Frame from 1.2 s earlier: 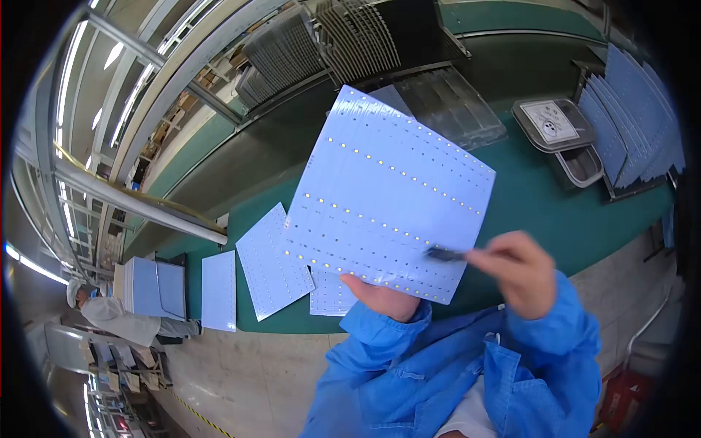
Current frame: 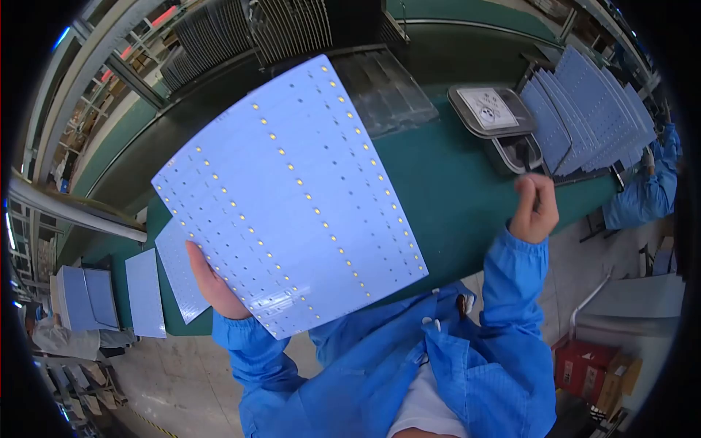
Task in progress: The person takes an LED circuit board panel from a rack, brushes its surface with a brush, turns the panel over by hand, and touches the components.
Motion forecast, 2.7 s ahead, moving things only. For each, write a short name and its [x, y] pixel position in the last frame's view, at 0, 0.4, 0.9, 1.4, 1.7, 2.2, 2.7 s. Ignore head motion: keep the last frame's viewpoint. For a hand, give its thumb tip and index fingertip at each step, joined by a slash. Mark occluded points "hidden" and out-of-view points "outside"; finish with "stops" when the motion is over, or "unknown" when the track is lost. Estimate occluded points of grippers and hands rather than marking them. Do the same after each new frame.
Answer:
pale blue LED circuit board panel: [290, 199] [283, 203] [277, 196] [340, 186] [349, 189] [333, 184] [334, 181]
left hand: [191, 244]/[214, 209] [188, 241]/[209, 210] [229, 266]/[231, 229] [322, 301]/[302, 261] [333, 306]/[333, 275] [345, 299]/[348, 270] [344, 303]/[346, 277]
right hand: [526, 179]/[524, 182] [479, 180]/[479, 189] [395, 252]/[369, 216] [475, 191]/[448, 169] [482, 176]/[457, 156] [431, 288]/[431, 262] [360, 310]/[353, 313]

